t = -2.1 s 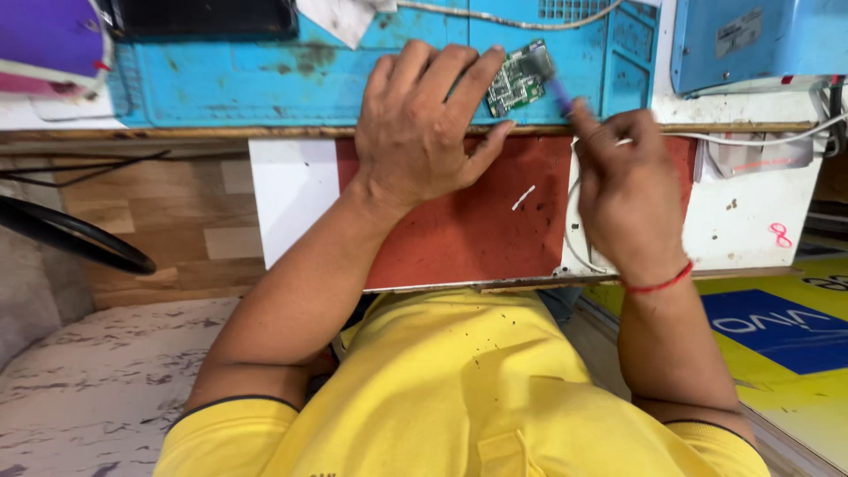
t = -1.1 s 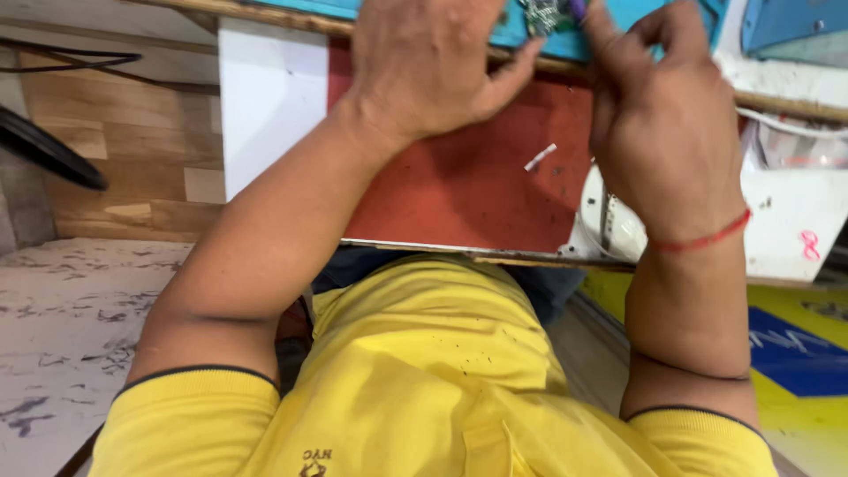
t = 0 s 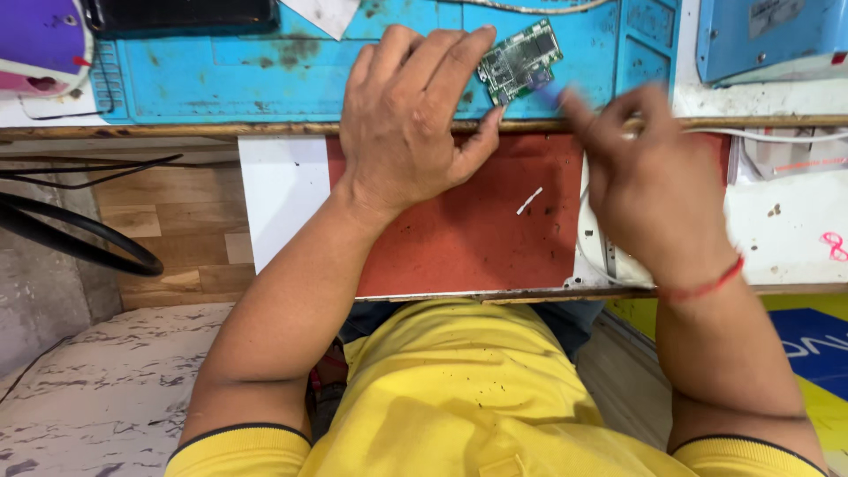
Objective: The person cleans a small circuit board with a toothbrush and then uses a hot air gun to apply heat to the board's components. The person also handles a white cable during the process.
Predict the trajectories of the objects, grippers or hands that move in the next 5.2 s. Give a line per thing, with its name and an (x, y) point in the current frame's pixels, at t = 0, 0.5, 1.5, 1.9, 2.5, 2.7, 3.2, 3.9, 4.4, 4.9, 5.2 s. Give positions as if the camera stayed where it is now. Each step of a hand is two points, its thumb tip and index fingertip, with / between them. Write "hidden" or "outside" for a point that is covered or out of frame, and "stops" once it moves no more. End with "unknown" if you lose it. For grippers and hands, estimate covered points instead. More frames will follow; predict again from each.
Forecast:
purple toothbrush: (562, 101) (579, 70) (412, 165) (451, 122) (473, 144) (447, 126) (436, 132) (441, 121) (435, 114) (431, 119) (443, 137)
small green circuit board: (518, 62) (514, 62) (515, 86) (511, 62) (497, 95) (483, 75) (474, 94) (486, 93) stops
left hand: (484, 115)/(481, 38) (483, 113)/(480, 40) (412, 146)/(445, 149) (435, 153)/(441, 111) (437, 153)/(469, 106) (425, 149)/(447, 109) (426, 164)/(441, 126) (423, 162)/(441, 129) (426, 161)/(450, 125) (424, 160)/(446, 125) (432, 163)/(448, 129)
right hand: (576, 140)/(555, 99) (593, 139)/(564, 101) (519, 179)/(515, 154) (525, 102)/(541, 28) (525, 111)/(531, 45) (531, 109)/(531, 48) (521, 107)/(516, 57) (531, 111)/(524, 59) stops

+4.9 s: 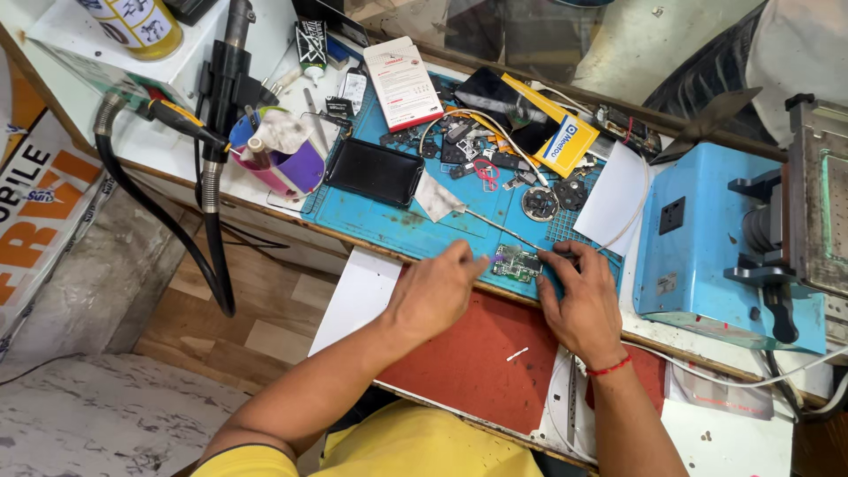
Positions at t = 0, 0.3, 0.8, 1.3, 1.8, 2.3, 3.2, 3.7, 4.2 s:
purple toothbrush: (482, 264) (486, 275) (484, 273) (494, 271) (502, 267) (507, 279) (493, 266) stops
right hand: (540, 279)/(541, 254) (540, 278)/(541, 253) (541, 278)/(543, 253) (638, 304)/(679, 262) (716, 291)/(731, 261) (550, 275)/(554, 254) (547, 272)/(548, 247) stops

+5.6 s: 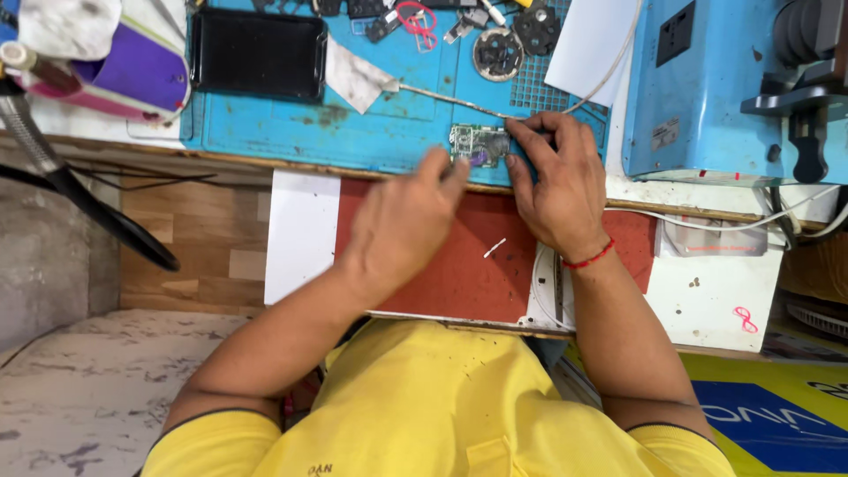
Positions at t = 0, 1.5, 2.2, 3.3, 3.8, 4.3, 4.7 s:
purple toothbrush: (462, 164) (462, 171) (452, 168) (453, 213) (447, 172) (439, 179) (415, 164)
left hand: (444, 185)/(453, 166) (443, 212)/(461, 186) (442, 193)/(453, 174) (421, 250)/(438, 207) (416, 233)/(433, 185) (405, 242)/(423, 201) (392, 228)/(409, 188)
right hand: (513, 162)/(512, 127) (512, 173)/(518, 143) (507, 174)/(512, 140) (502, 168)/(502, 138) (497, 164)/(497, 132) (505, 168)/(504, 137) (507, 159)/(515, 131)

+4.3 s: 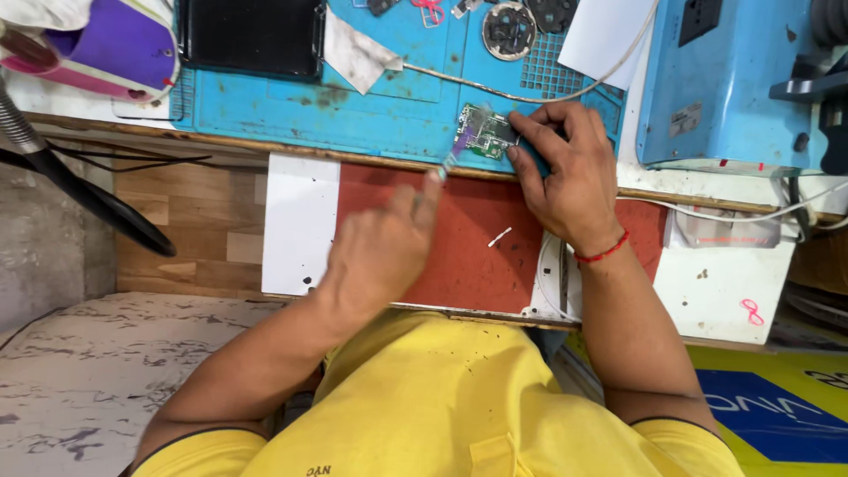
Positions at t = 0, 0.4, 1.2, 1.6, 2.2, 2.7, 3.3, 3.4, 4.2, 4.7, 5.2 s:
purple toothbrush: (447, 164) (422, 147) (441, 162) (446, 169) (445, 172) (457, 167) (576, 154) (571, 152) (535, 172) (538, 151) (510, 170)
small green circuit board: (485, 133) (491, 130) (487, 141) (488, 136) (493, 141) (492, 145) (490, 131) (495, 134) (503, 147) (496, 144) (499, 134)
left hand: (409, 228)/(429, 187) (396, 214)/(415, 172) (418, 223)/(439, 183) (410, 219)/(434, 184) (407, 230)/(428, 190) (430, 214)/(441, 179) (493, 184)/(487, 146) (491, 174)/(483, 124) (490, 179)/(482, 97) stops
right hand: (515, 155)/(516, 123) (518, 146)/(527, 116) (515, 149)/(521, 120) (518, 147)/(522, 118) (521, 148)/(525, 119) (518, 151)/(524, 122) (569, 187)/(576, 151) (567, 193)/(576, 151) (538, 212)/(526, 167) (529, 207)/(524, 162) (523, 214)/(511, 171)

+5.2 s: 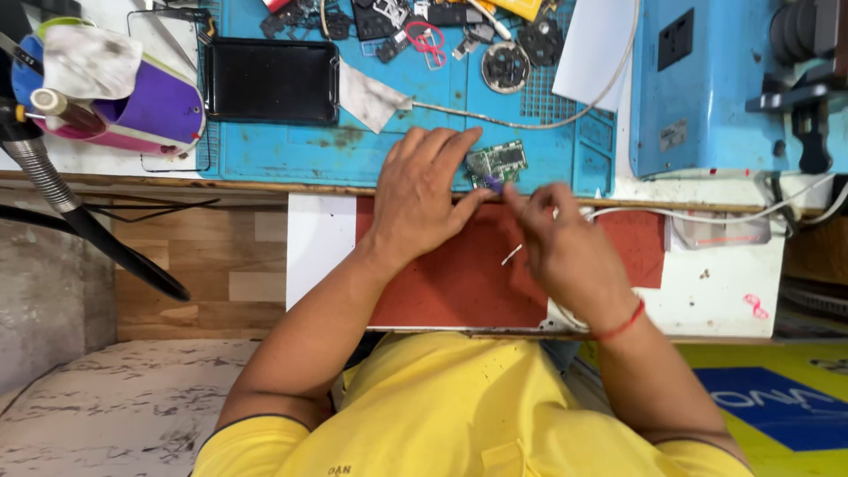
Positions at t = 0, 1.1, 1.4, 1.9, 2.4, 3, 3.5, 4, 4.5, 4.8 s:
purple toothbrush: (509, 193) (524, 199) (556, 167) (536, 184) (517, 190) (538, 168) (546, 174) (543, 169) (548, 169) (527, 189)
right hand: (525, 233)/(509, 194) (540, 223)/(523, 179) (556, 226)/(546, 185) (548, 215)/(534, 174) (549, 220)/(529, 184) (543, 211)/(531, 175) (546, 224)/(535, 182) (542, 215)/(538, 176) (551, 216)/(538, 179) (544, 223)/(533, 183)

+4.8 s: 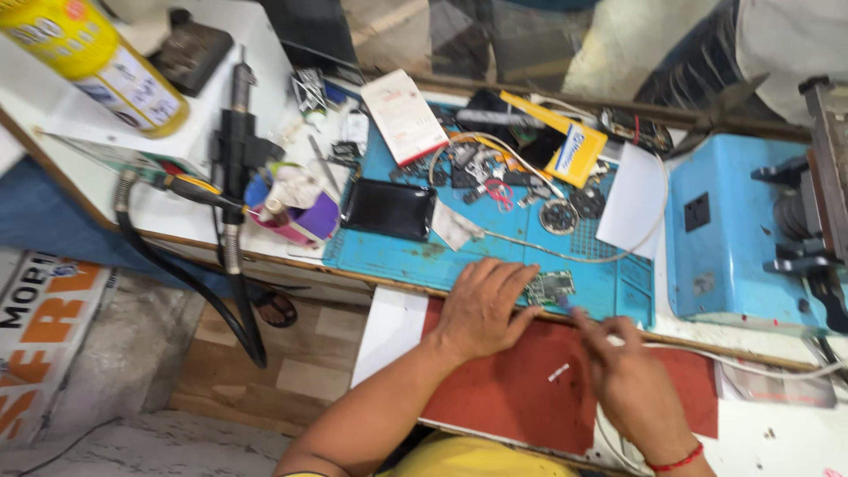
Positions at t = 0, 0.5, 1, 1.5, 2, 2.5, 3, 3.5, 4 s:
purple toothbrush: (575, 313) (575, 321) (566, 325) (586, 302) (590, 304) (607, 312) (604, 303) (595, 297) (590, 313)
left hand: (537, 309)/(535, 264) (543, 320)/(540, 274) (542, 314)/(537, 264) (542, 315)/(537, 263) (543, 313)/(536, 261) (550, 313)/(545, 266) stops
right hand: (591, 346)/(581, 309) (587, 344)/(577, 309) (595, 350)/(574, 313) (592, 346)/(571, 308) (602, 355)/(589, 318) (606, 356)/(597, 320) (600, 356)/(599, 305) (597, 355)/(582, 310) (605, 354)/(591, 312)

